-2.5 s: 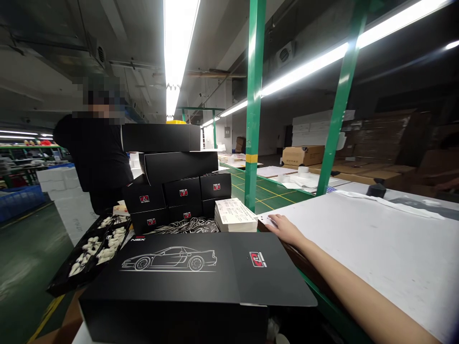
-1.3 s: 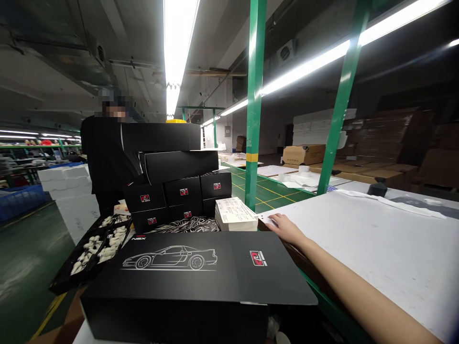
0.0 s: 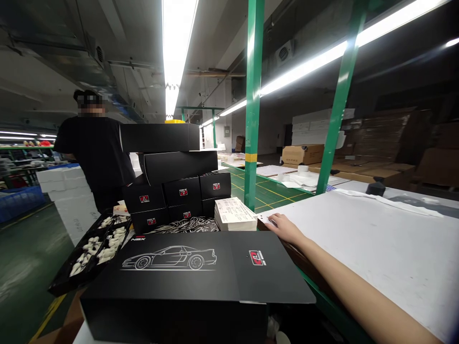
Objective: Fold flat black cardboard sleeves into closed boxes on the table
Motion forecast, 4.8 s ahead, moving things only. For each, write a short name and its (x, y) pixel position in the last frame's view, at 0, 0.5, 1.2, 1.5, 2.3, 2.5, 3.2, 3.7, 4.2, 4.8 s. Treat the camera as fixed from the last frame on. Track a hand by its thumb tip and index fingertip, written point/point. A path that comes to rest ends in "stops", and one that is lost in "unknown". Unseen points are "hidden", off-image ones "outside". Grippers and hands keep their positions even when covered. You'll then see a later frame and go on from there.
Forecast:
left hand: (99, 277)/(112, 280) (108, 276)/(117, 272) (94, 275)/(110, 279) (103, 273)/(113, 274) (111, 271)/(115, 274) (102, 276)/(113, 277) (110, 272)/(115, 276) (103, 270)/(115, 272) (105, 268)/(111, 282) (112, 269)/(115, 273)

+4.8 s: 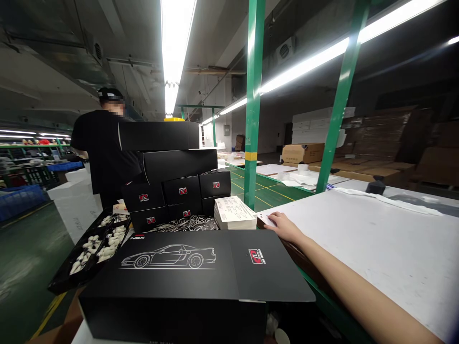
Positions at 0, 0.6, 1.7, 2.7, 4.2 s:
left hand: (112, 267)/(114, 271) (102, 274)/(112, 273) (106, 270)/(111, 264) (91, 274)/(110, 272) (97, 274)/(112, 270)

